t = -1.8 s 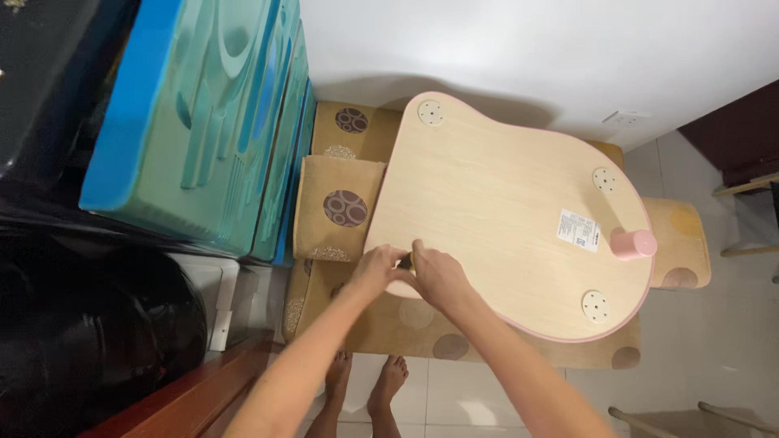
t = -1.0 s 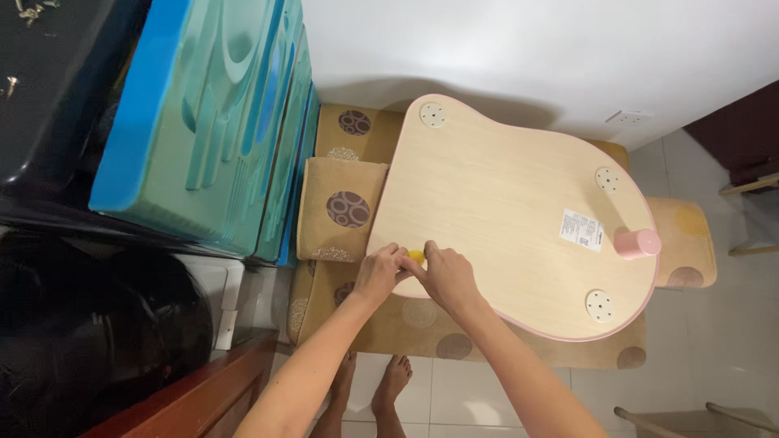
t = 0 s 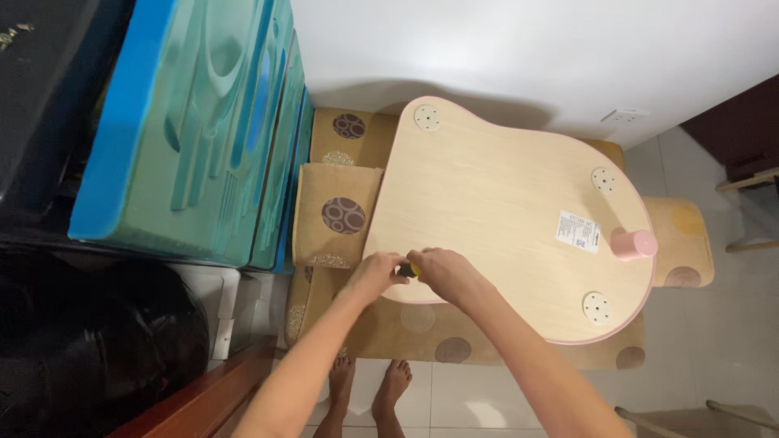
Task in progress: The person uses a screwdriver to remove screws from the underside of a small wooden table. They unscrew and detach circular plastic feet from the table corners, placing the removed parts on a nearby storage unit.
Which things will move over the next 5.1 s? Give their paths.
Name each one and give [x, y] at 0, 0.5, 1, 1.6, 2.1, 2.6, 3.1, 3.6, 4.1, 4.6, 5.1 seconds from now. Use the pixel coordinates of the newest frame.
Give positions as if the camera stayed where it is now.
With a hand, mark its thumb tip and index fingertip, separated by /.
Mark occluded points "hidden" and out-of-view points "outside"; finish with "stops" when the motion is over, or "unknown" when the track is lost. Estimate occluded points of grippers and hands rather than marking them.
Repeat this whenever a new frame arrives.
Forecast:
left hand: [407, 278]/[408, 266] [406, 285]/[400, 277] [404, 278]/[402, 269] [399, 288]/[405, 265] [406, 277]/[398, 254] [408, 275]/[400, 265] [409, 276]/[398, 263] [411, 275]/[401, 261] [406, 276]/[395, 265] [408, 279]/[398, 263] [380, 286]/[385, 276]
right hand: [414, 278]/[420, 265] [401, 283]/[398, 266] [406, 272]/[401, 262] [421, 280]/[403, 273] [401, 272]/[404, 260] [411, 271]/[406, 258] [400, 276]/[412, 255] [401, 272]/[411, 251] [398, 270]/[417, 254] [402, 273]/[409, 253] [417, 273]/[412, 259]

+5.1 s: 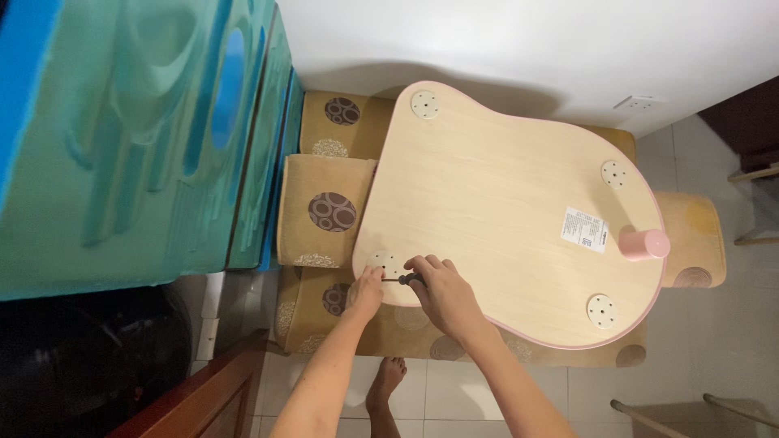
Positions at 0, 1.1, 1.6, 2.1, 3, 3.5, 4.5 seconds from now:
yellow and black screwdriver: [408, 280] hidden hidden [295, 38] [409, 128] [458, 274] [450, 268]
small metal screw: hidden [309, 214] outside outside hidden hidden hidden
left hand: [376, 286]/[381, 275] [313, 223]/[309, 211] outside outside [233, 99]/[237, 93] [375, 285]/[367, 253] [380, 285]/[383, 248]

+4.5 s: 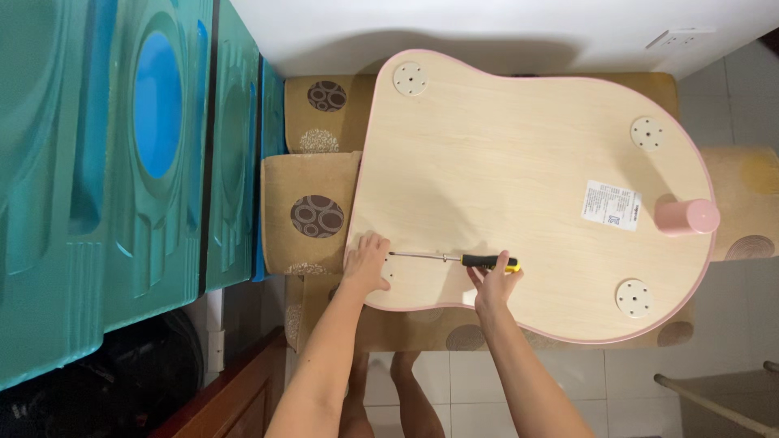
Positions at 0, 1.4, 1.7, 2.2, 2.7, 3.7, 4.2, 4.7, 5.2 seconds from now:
yellow and black screwdriver: [463, 259] [352, 219] [387, 267] [418, 256] [409, 228] [307, 223] [213, 203] [449, 175] [447, 165]
round cream plastic foot: [382, 266] [256, 218] [308, 224] [318, 219] [305, 215] outside outside stops
left hand: [385, 287]/[385, 247] [242, 238]/[226, 220] [303, 235]/[289, 225] [308, 223]/[299, 213] [287, 217]/[275, 197] outside outside [409, 168]/[401, 142] [429, 128]/[416, 90]
right hand: [504, 254]/[508, 261] [413, 235]/[377, 234] [433, 282]/[420, 283] [447, 279]/[433, 278] [429, 261]/[416, 246] [342, 266]/[324, 236] [257, 259]/[230, 213] [434, 184]/[434, 187] [437, 166]/[436, 177]

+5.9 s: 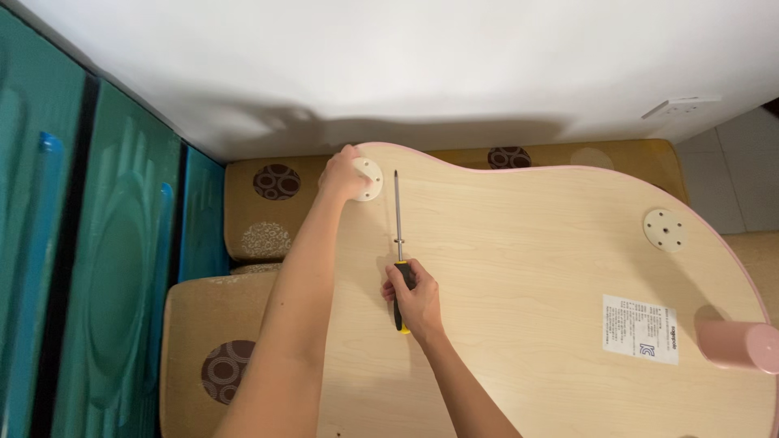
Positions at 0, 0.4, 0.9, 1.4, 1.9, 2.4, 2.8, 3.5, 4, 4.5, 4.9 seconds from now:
yellow and black screwdriver: [400, 260] [395, 289] [289, 412] hidden hidden hidden hidden outside outside outside outside
round cream plastic foot: [364, 179] [299, 212] outside hidden hidden hidden hidden hidden hidden hidden hidden
left hand: [369, 187]/[358, 160] [289, 203]/[286, 197] [203, 343]/[207, 317] unknown
right hand: [390, 267]/[389, 277] [385, 295]/[381, 303] [243, 431]/[250, 409] unknown

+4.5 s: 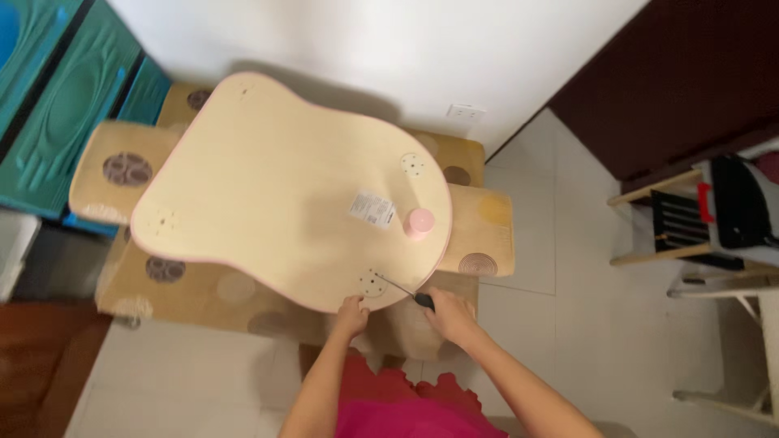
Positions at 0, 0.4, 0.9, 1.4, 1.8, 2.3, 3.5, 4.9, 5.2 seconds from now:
yellow and black screwdriver: [414, 296] [412, 285] [390, 272] [382, 263] [381, 261] [369, 260] [380, 245] [383, 248] [388, 243]
left hand: [367, 306]/[362, 293] [372, 317]/[363, 305] [359, 312]/[357, 279] [348, 303]/[360, 271] [338, 307]/[357, 272] [383, 271]/[384, 259] [380, 261]/[377, 252] [385, 260]/[390, 247] [390, 257]/[389, 247]
right hand: [428, 312]/[429, 300] [426, 298]/[429, 290] [403, 279]/[405, 275] [396, 272]/[396, 267] [390, 271]/[394, 262] [372, 264]/[359, 250] [378, 254]/[403, 251] [388, 255]/[380, 245] [377, 245]/[396, 244]

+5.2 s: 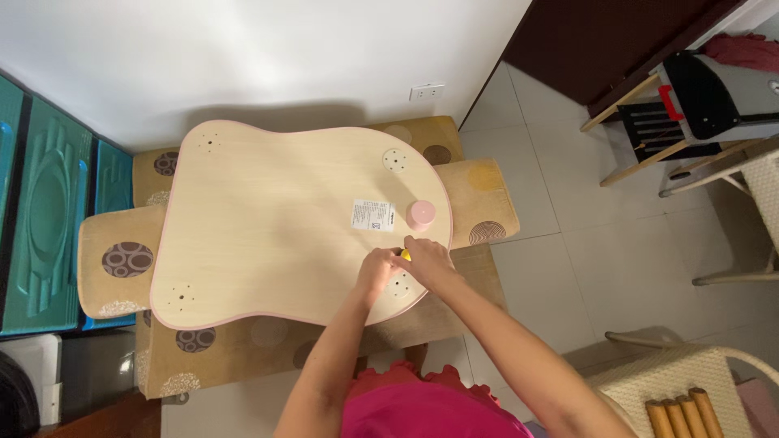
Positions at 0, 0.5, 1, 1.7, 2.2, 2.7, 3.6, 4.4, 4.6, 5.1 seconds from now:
right hand: [395, 260]/[412, 253] [403, 261]/[395, 252] [405, 260]/[400, 252] [410, 258]/[393, 249] [400, 254]/[416, 246] [398, 263]/[395, 250] [408, 257]/[410, 253] [395, 255]/[407, 242] [403, 254]/[402, 247] [407, 254]/[393, 244]

